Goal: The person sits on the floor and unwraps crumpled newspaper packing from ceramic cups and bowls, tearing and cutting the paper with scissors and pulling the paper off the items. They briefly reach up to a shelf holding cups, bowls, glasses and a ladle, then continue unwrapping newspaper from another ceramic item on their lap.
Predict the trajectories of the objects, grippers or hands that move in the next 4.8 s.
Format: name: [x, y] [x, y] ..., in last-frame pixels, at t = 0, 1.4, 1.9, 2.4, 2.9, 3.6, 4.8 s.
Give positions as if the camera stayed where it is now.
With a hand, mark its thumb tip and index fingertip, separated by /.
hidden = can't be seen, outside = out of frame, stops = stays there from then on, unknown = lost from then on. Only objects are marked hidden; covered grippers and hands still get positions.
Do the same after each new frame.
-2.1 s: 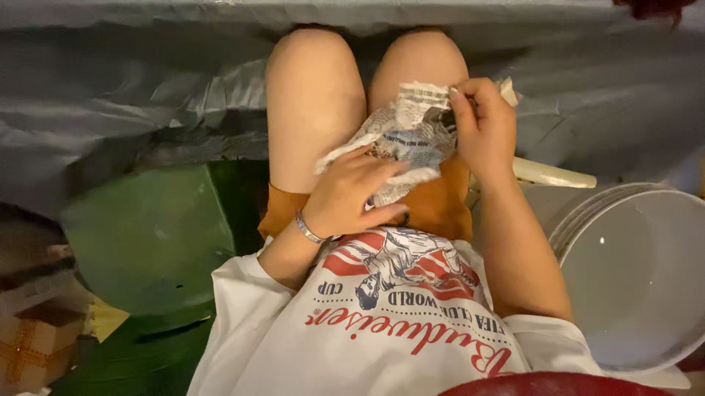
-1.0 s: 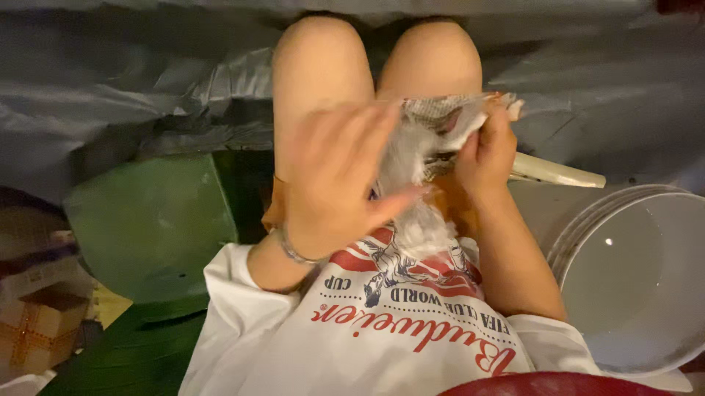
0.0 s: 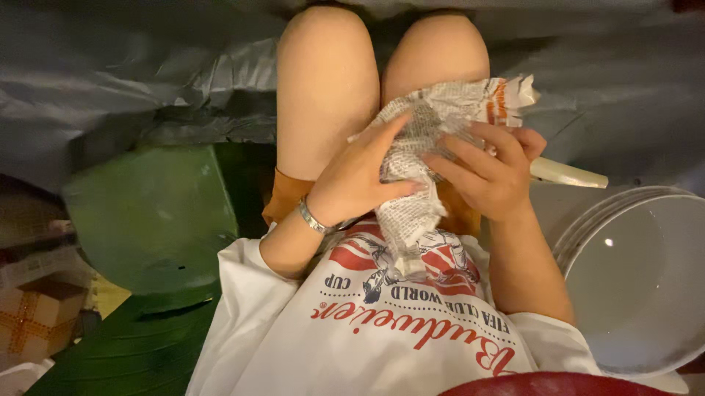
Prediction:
crumpled newspaper sheet: [419, 160] [430, 138] [419, 138] [416, 137] stops
black-handled scissors: hidden [382, 216] [453, 195] [428, 196] [428, 203] [454, 247] [436, 225]
left hand: [420, 185]/[408, 107] [420, 149]/[437, 114] [389, 142]/[390, 136] [390, 148]/[389, 151] [388, 152]/[387, 153] [385, 152]/[388, 152] [385, 150]/[383, 157]
right hand: [444, 163]/[427, 154] [396, 226]/[388, 205] [463, 208]/[467, 194] [445, 213]/[457, 199] [455, 217]/[449, 187] [466, 290]/[441, 256] [447, 273]/[423, 247]

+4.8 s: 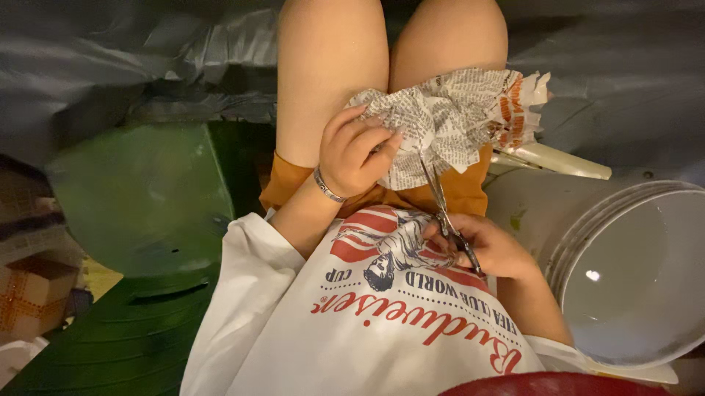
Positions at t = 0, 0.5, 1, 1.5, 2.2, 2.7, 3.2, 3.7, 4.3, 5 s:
black-handled scissors: [444, 215] [444, 209] [439, 201] [443, 199] [440, 201] [447, 189] [454, 209] [450, 209] [449, 205] [529, 215]
left hand: [397, 135]/[395, 142] [398, 143]/[410, 143] [403, 149]/[402, 156] [401, 149]/[401, 158] [406, 151]/[395, 166] [406, 165]/[404, 171] [403, 150]/[400, 158] [400, 147]/[399, 155] [402, 149]/[401, 156] [396, 137]/[401, 135]
right hand: [455, 264]/[429, 236] [452, 256]/[428, 234] [444, 246]/[426, 228] [448, 235]/[438, 227] [442, 236]/[433, 231] [452, 228]/[438, 218] [456, 245]/[443, 237] [457, 248]/[442, 238] [454, 244]/[441, 235] [478, 174]/[506, 164]

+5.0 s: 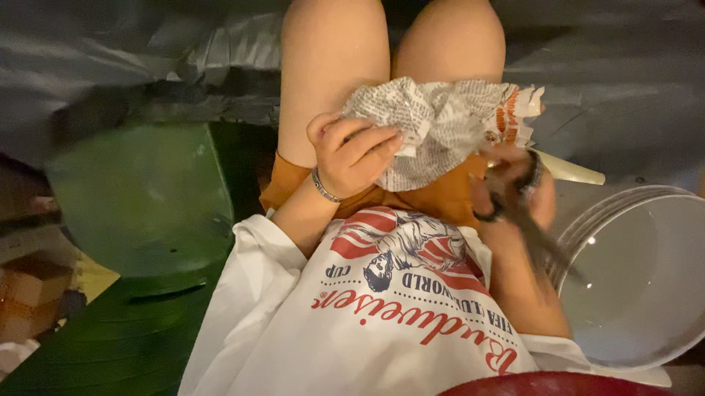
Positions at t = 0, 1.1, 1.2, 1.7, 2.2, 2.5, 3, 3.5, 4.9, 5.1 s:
black-handled scissors: [522, 218] [444, 164] [450, 162] [483, 154] [503, 140] [504, 147] [450, 221] [442, 196] stops
left hand: [393, 141]/[398, 139] [394, 149]/[398, 147] [393, 150]/[397, 146] [398, 151]/[396, 150] [401, 157]/[404, 155] [401, 153]/[401, 153] [400, 151]/[405, 153] [398, 159]/[407, 158] stops
right hand: [473, 178]/[500, 169] [420, 164]/[435, 146] [422, 155]/[437, 142] [440, 142]/[457, 136] [454, 131]/[476, 130] [452, 135]/[473, 131] [437, 242]/[446, 237] [435, 224]/[436, 224] [447, 222]/[437, 225] [446, 222]/[438, 225]

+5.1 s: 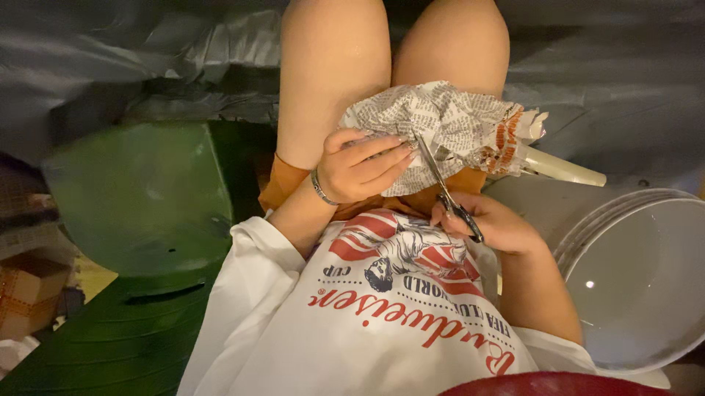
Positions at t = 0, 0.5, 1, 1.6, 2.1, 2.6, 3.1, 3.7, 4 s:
left hand: [397, 160]/[405, 162] [398, 162]/[405, 162] [398, 159]/[405, 161] [400, 169]/[401, 174] [402, 170]/[403, 173] [400, 177]/[410, 182] [401, 176]/[407, 181] [398, 175]/[397, 157] [392, 169]/[402, 159]
right hand: [446, 222]/[437, 225] [451, 213]/[440, 220] [452, 206]/[443, 220] [452, 206]/[450, 220] [452, 208]/[456, 219] [445, 217]/[446, 217] [444, 214]/[441, 213] [452, 215]/[453, 218] [453, 212]/[451, 219]

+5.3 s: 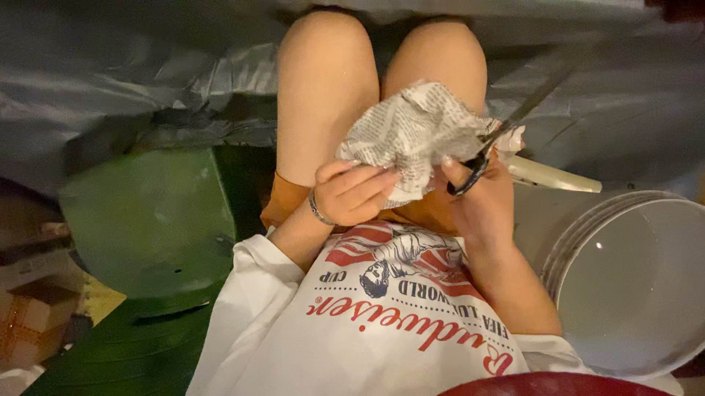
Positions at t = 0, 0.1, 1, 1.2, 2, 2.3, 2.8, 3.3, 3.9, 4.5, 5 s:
crumpled newspaper sheet: [413, 139] [417, 143] [433, 164] [431, 161] [429, 160] [427, 164] [425, 164] [425, 158] [415, 165] stops
black-handled scissors: [501, 130] [502, 145] [543, 194] [520, 184] [526, 168] [528, 175] [524, 158] [451, 227] [490, 208] [508, 182] [513, 173]
left hand: [388, 184]/[382, 193] [395, 191]/[390, 195] [407, 195]/[403, 182] [420, 203]/[423, 188] [415, 213]/[422, 209] [400, 219]/[412, 209] [400, 219]/[406, 217] [394, 194]/[398, 184] [392, 213]/[410, 205] [393, 214]/[409, 205] [390, 215]/[403, 215]
right hand: [444, 159]/[449, 150] [438, 168]/[455, 144] [466, 181]/[496, 165] [445, 193]/[469, 176] [455, 182]/[463, 168] [455, 185]/[473, 158] [454, 184]/[470, 165] [438, 193]/[451, 196] [452, 179]/[469, 179] [466, 170]/[485, 170] [461, 164]/[486, 165]

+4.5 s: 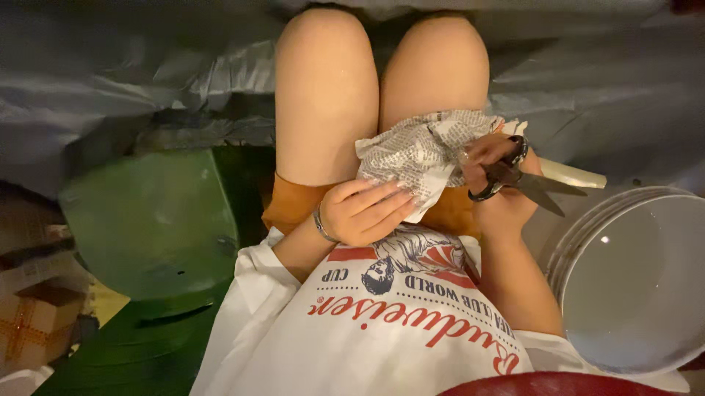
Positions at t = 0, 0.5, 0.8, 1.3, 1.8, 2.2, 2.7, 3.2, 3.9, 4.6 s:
crumpled newspaper sheet: [421, 157] [417, 162] [419, 163] [425, 180] [408, 170] [408, 172] [402, 162] [409, 142] [386, 114] [374, 100]
black-handled scissors: [512, 176] [518, 166] [526, 162] [528, 191] [499, 170] [541, 140] [527, 127] [534, 116] [497, 137] [399, 162]
left hand: [395, 210]/[411, 202] [392, 211]/[405, 211] [394, 218]/[396, 220] [358, 171]/[363, 168] [341, 131]/[332, 109] [337, 130]/[344, 129] [327, 117]/[334, 123] [341, 118]/[318, 102] [298, 93]/[302, 85] [274, 108]/[293, 93]
right hand: [469, 165]/[488, 164] [464, 158]/[489, 158] [472, 148]/[497, 153] [470, 216]/[483, 174] [452, 161]/[481, 142] [480, 151]/[501, 137] [473, 145]/[490, 131] [484, 128]/[504, 116] [459, 140]/[489, 117] [399, 161]/[413, 151]

